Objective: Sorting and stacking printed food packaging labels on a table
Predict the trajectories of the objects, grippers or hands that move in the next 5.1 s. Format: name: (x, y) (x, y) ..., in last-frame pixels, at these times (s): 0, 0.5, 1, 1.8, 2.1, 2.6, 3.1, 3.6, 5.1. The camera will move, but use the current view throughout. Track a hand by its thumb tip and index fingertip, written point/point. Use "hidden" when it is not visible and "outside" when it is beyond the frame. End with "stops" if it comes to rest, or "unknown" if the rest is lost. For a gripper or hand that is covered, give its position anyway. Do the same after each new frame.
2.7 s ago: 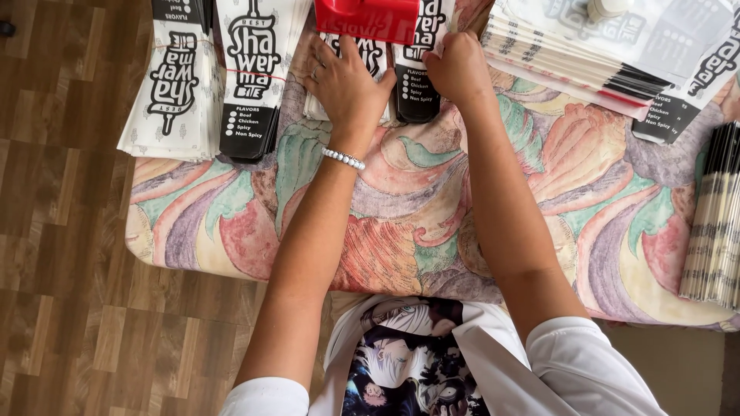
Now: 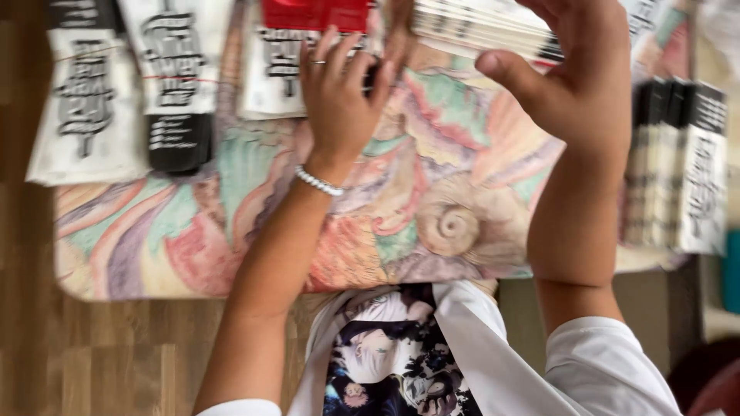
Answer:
printed shawarma wrapper: (704, 168) (704, 168) (707, 176) (463, 154) (478, 135) (480, 133) (563, 100) (534, 112) hidden
printed shawarma wrapper: hidden hidden hidden hidden hidden hidden (454, 155) (470, 176) (470, 176)
left hand: (387, 62)/(373, 65) (506, 161)/(503, 144) (495, 168)/(493, 156) (434, 166)/(434, 149) (404, 130)/(406, 126) (401, 129)/(387, 116) (397, 152)/(393, 150) (407, 129)/(408, 122) (425, 183)/(445, 150)
right hand: (485, 59)/outside (686, 161)/outside (681, 170)/(704, 163) (480, 166)/(488, 153) (519, 133)/(595, 40) (535, 110)/(545, 89) (655, 76)/(662, 66) (611, 91)/(623, 70) (603, 64)/(644, 37)

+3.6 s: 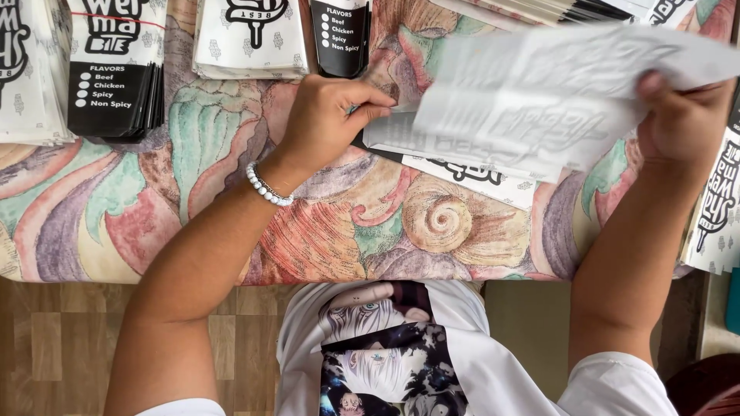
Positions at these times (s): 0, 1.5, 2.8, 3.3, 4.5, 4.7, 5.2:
printed shawarma wrapper: hidden (656, 20) (465, 108) (460, 85) (489, 117) (467, 161) (473, 166)
left hand: (392, 109)/(393, 100) (410, 173)/(436, 137) (422, 145)/(421, 115) (399, 112)/(404, 96) (370, 103)/(406, 87) (400, 117)/(429, 103) (426, 173)/(449, 139)
right hand: (638, 80)/(656, 54) (630, 45)/(682, 16) (484, 155)/(511, 120) (493, 135)/(496, 124) (553, 137)/(541, 145) (493, 203)/(509, 166) (574, 74)/(606, 47)

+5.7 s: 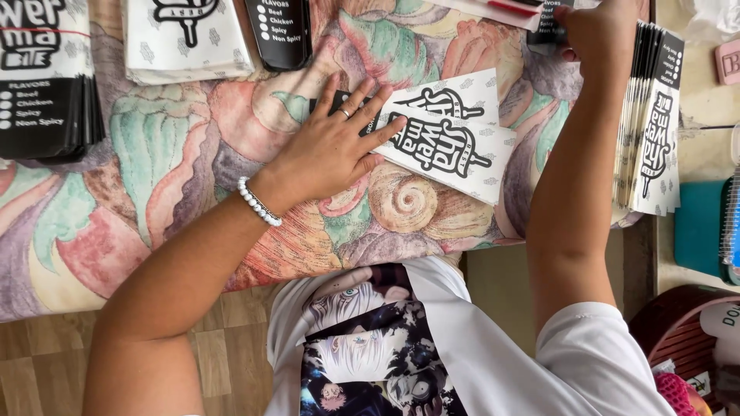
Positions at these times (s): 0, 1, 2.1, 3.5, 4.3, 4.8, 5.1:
printed shawarma wrapper: (553, 21) (579, 127) hidden hidden hidden hidden hidden
printed shawarma wrapper: hidden hidden (559, 151) (429, 91) (420, 107) (431, 118) (436, 113)
left hand: (385, 159)/(407, 117) (386, 161)/(405, 123) (370, 148)/(364, 90) (350, 112)/(354, 118) (366, 166)/(350, 119) (365, 162)/(361, 129) (369, 169)/(365, 122)
right hand: (559, 10)/outside (619, 97)/(605, 117) (575, 96)/(591, 90) (529, 44)/(550, 21) (406, 138)/(401, 110) (492, 113)/(522, 49) (486, 88)/(499, 82)

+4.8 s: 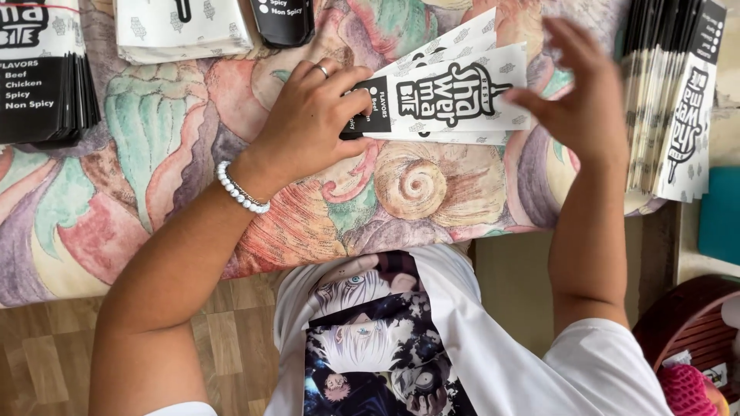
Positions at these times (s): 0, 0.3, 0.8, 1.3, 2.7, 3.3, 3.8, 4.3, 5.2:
printed shawarma wrapper: (439, 98) (445, 92) (454, 77) (427, 102) (400, 114) hidden hidden hidden hidden
printed shawarma wrapper: hidden hidden hidden (687, 117) (602, 77) (406, 113) (430, 80) (547, 38) (463, 57)
printed shawarma wrapper: hidden hidden hidden hidden hidden hidden hidden (404, 72) (411, 95)
left hand: (369, 146)/(364, 110) (373, 153)/(368, 103) (354, 75)/(352, 68) (374, 157)/(363, 110) (373, 128)/(380, 73) (353, 105)/(364, 72) (349, 73)/(330, 53) (360, 127)/(348, 93) (373, 122)/(353, 100)
right hand: (506, 92)/(542, 19) (501, 65)/(515, 57) (537, 45)/(552, 39) (523, 126)/(518, 89) (700, 86)/(691, 83) (496, 27)/(491, 25) (514, 43)/(532, 19) outside (584, 28)/(585, 31)

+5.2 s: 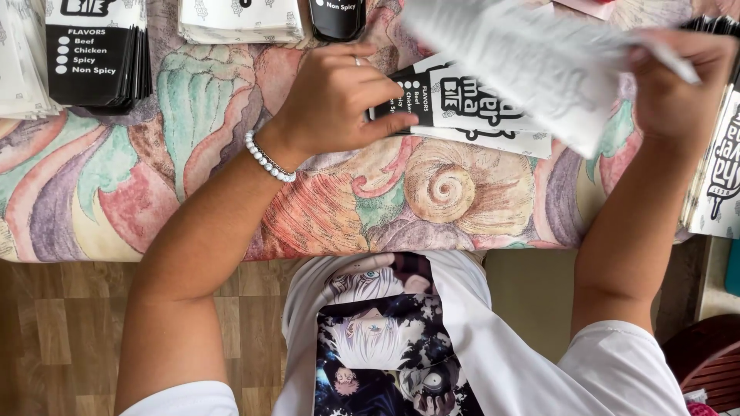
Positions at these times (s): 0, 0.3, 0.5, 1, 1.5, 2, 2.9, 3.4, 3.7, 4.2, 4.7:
printed shawarma wrapper: (526, 64) (458, 128) (458, 128) (458, 128) (458, 128) (458, 128) hidden hidden hidden hidden hidden
printed shawarma wrapper: hidden hidden (734, 106) (717, 110) (518, 107) (468, 103) (491, 100) (620, 60) (516, 99) (620, 64) (466, 132)
printed shawarma wrapper: hidden hidden hidden hidden hidden hidden hidden (464, 98) (438, 120) hidden hidden
left hand: (421, 120)/(403, 98) (436, 128)/(456, 62) (424, 138)/(447, 92) (421, 146)/(441, 90) (423, 129)/(420, 38) (404, 90)/(413, 80) (395, 80)/(383, 35) (402, 124)/(397, 98) (404, 94)/(371, 4) (380, 109)/(400, 105) (428, 140)/(451, 88)
right hand: (635, 50)/(637, 54) (639, 106)/(678, 45) (674, 138)/(722, 148) (717, 150)/(726, 137) (555, 106)/(586, 94) (512, 115)/(551, 49) (579, 53)/(597, 41) (702, 30)/(718, 8) (622, 66)/(650, 26) (690, 41)/(704, 18) (666, 117)/(729, 96)

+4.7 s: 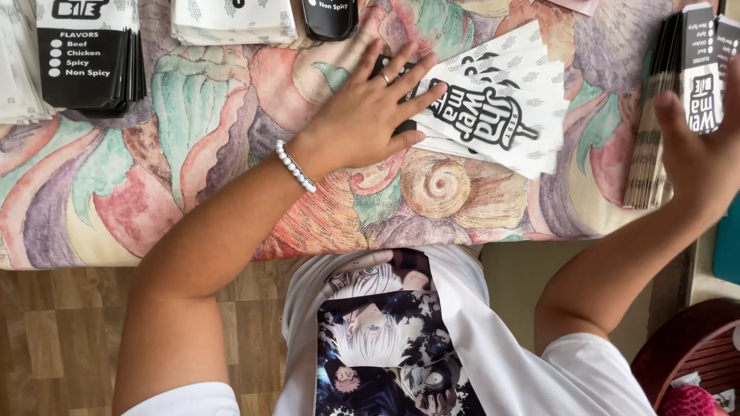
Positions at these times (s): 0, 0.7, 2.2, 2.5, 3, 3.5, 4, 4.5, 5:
printed shawarma wrapper: (700, 92) (503, 90) (582, 83) (509, 111) (515, 81) (504, 111) (618, 53) (476, 75) (466, 75)
printed shawarma wrapper: hidden hidden (444, 73) (455, 49) stops
printed shawarma wrapper: hidden hidden hidden hidden hidden hidden (465, 83) (440, 98) (430, 101)
left hand: (429, 132)/(450, 80) (426, 119)/(418, 27) (394, 123)/(394, 88) (409, 120)/(416, 66) (407, 77)/(366, 51) (380, 55)/(403, 27) (368, 47)/(388, 60) (428, 108)/(402, 71) (389, 119)/(396, 90)
right hand: (659, 103)/(720, 80) (539, 103)/(562, 91) (696, 43)/(703, 39) (619, 50)/(653, 19) (658, 38)/(665, 17) (618, 79)/(646, 19) (700, 40)/(698, 33) (541, 144)/(531, 123) (500, 133)/(519, 88)

